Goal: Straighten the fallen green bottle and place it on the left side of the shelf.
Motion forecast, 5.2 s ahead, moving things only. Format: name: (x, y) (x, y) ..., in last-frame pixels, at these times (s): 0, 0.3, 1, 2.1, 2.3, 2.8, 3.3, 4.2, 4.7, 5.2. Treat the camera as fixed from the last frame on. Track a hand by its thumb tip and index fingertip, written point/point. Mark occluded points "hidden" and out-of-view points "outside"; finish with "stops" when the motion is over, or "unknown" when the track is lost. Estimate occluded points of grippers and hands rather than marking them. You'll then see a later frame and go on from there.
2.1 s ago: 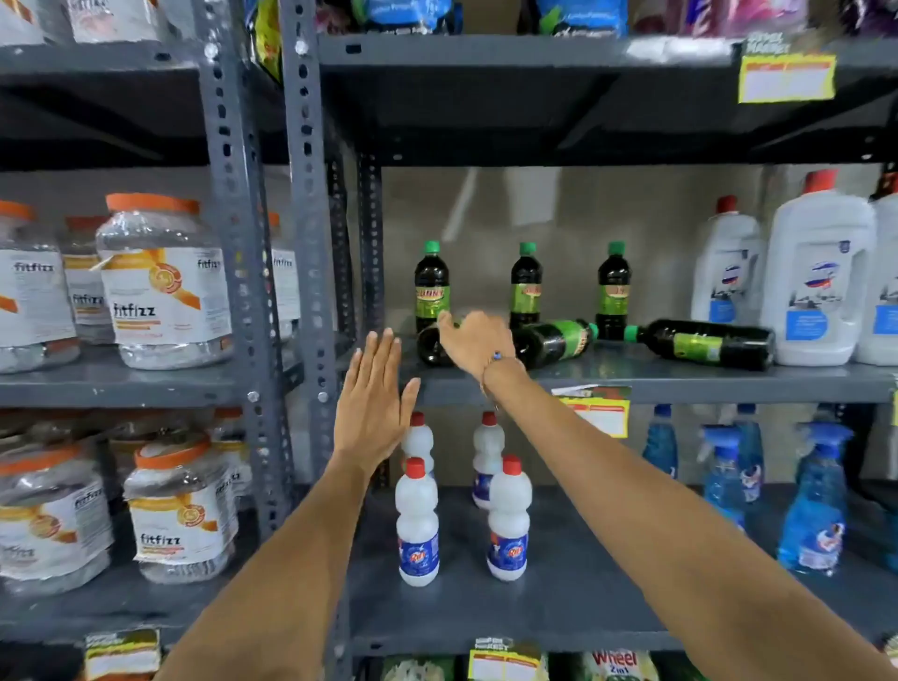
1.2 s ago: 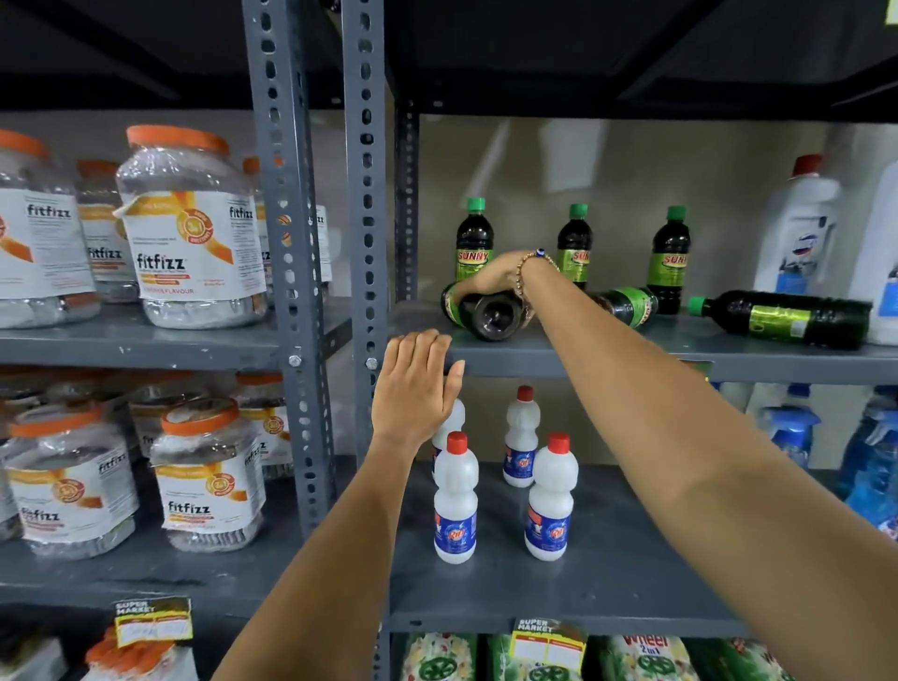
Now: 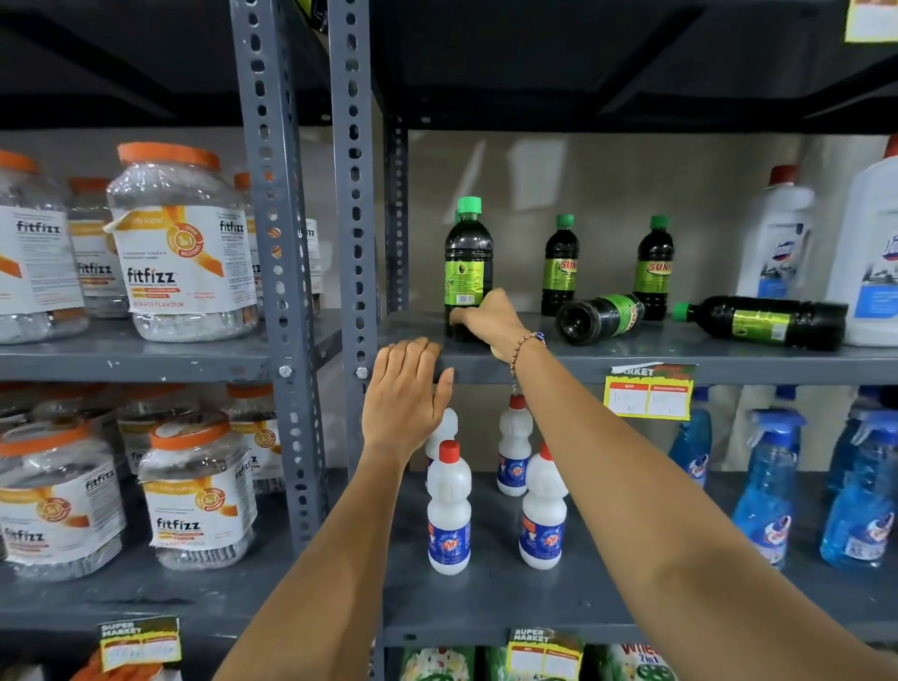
left hand: (444, 363)/(424, 352) (446, 363)/(425, 352) (444, 367)/(425, 353) (443, 366)/(425, 352) (444, 365)/(426, 353) (449, 364)/(429, 355) (460, 302)/(429, 287) (478, 318)/(456, 308) (480, 318)/(455, 307) (576, 353)/(564, 354)
right hand: (443, 321)/(476, 306) (446, 316)/(485, 302) (443, 325)/(485, 307) (447, 327)/(494, 307) (444, 329)/(483, 314) (444, 329)/(494, 305) (487, 320)/(504, 304) (488, 328)/(493, 313) (492, 325)/(495, 314) (568, 296)/(627, 295)

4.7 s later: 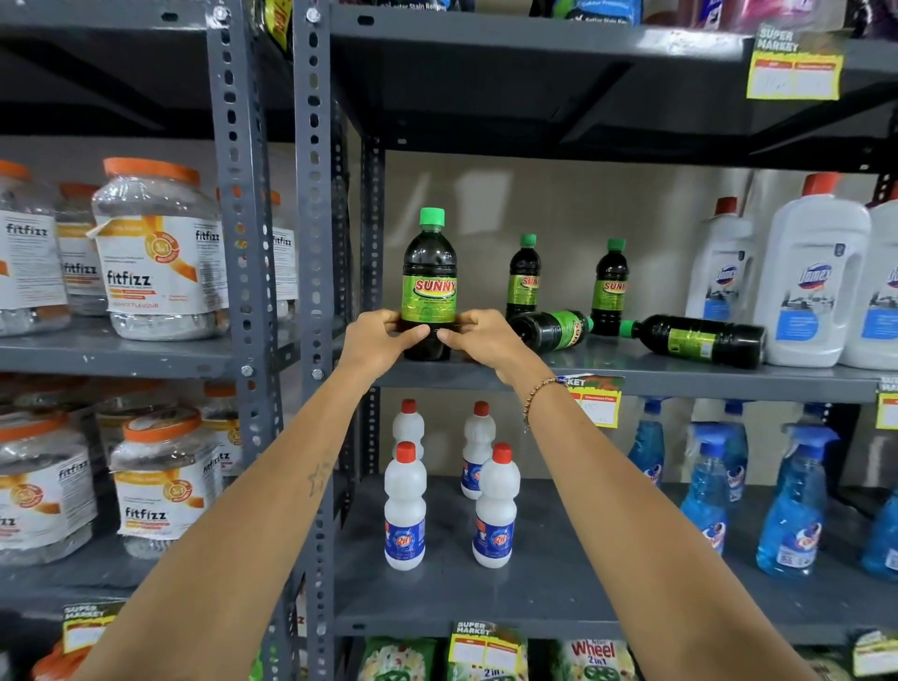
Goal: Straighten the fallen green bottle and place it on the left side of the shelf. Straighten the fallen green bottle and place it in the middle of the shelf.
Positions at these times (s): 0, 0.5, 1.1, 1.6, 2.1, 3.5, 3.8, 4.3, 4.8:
dark green Sunny bottle: (551, 330) (532, 336) (592, 336) (558, 286) (550, 289) stops
left hand: (427, 328)/(409, 317) (512, 363)/(504, 363) (510, 375)/(495, 363) (510, 377)/(486, 360) (509, 377)/(487, 360) (509, 379)/(488, 361) (511, 379)/(489, 360) (529, 331)/(517, 322) (548, 350)/(532, 331)
right hand: (438, 334)/(444, 325) (513, 310)/(568, 312) (589, 323)/(594, 326) (545, 296)/(578, 294) (539, 325)/(586, 295) (533, 335)/(565, 314) (533, 338)/(564, 317) (558, 339)/(578, 314) (556, 340)/(561, 323)

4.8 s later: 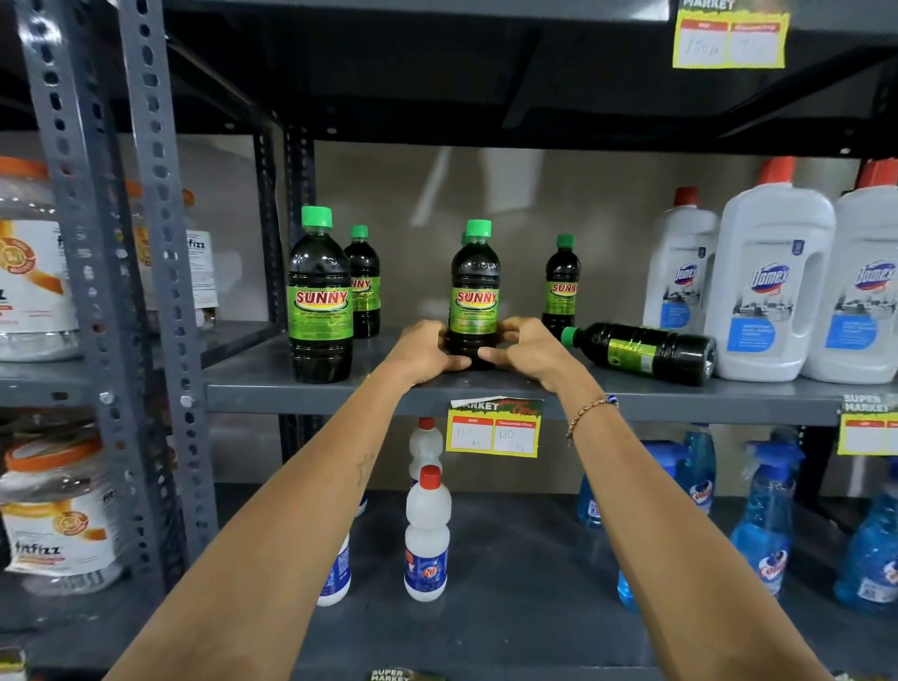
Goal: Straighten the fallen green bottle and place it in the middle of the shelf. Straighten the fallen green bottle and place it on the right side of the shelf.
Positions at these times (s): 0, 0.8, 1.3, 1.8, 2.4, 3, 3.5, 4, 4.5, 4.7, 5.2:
dark green Sunny bottle: (641, 352) (641, 352) (641, 352) (637, 352) (630, 349) (617, 302) stops
left hand: (470, 365)/(457, 343) (468, 378)/(447, 346) (457, 354)/(445, 344) (590, 401)/(565, 389) stops
right hand: (478, 354)/(489, 333) (480, 369)/(488, 343) (504, 362)/(512, 338) (645, 334)/(669, 330) (605, 362)/(635, 334) (593, 335)/(638, 305) (590, 340)/(629, 321) (590, 348)/(623, 327) (587, 355)/(616, 333) (580, 354)/(614, 336) (590, 358)/(615, 338)

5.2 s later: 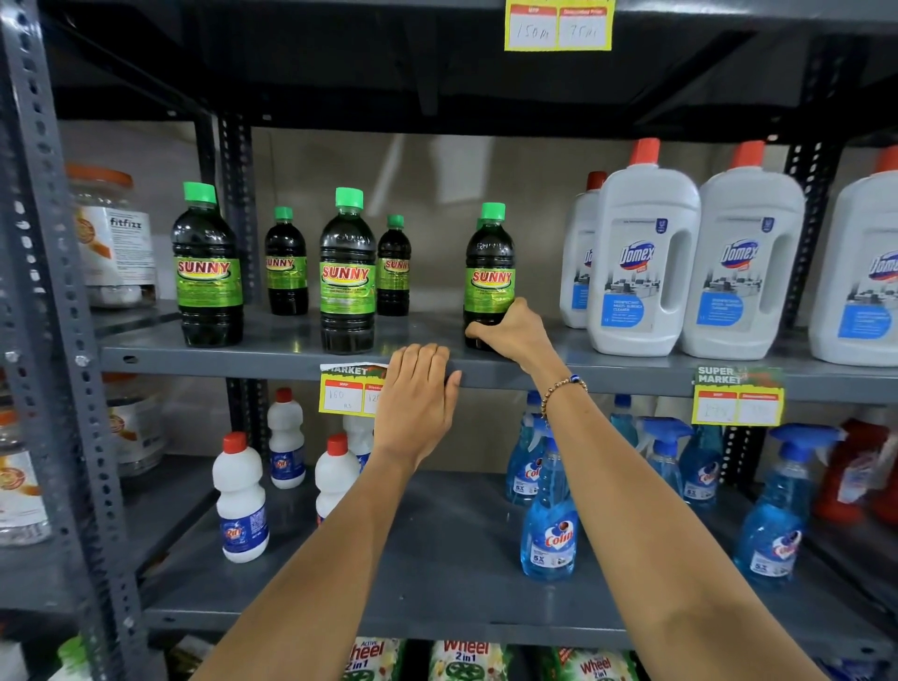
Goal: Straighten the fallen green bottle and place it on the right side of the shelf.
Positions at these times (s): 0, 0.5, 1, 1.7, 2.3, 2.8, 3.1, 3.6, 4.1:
left hand: (453, 370)/(438, 355) (464, 313)/(446, 302) (479, 338)/(466, 318) (483, 340)/(468, 319) (334, 271)/(328, 268) (340, 334)/(328, 318) (341, 334)/(329, 316) (336, 328)/(321, 310) (469, 345)/(446, 314)
right hand: (468, 331)/(502, 313) (490, 335)/(495, 319) (493, 338)/(503, 314) (497, 340)/(507, 316) (447, 285)/(444, 281) (343, 331)/(357, 316) (347, 330)/(357, 313) (351, 325)/(365, 307) (522, 318)/(534, 317)

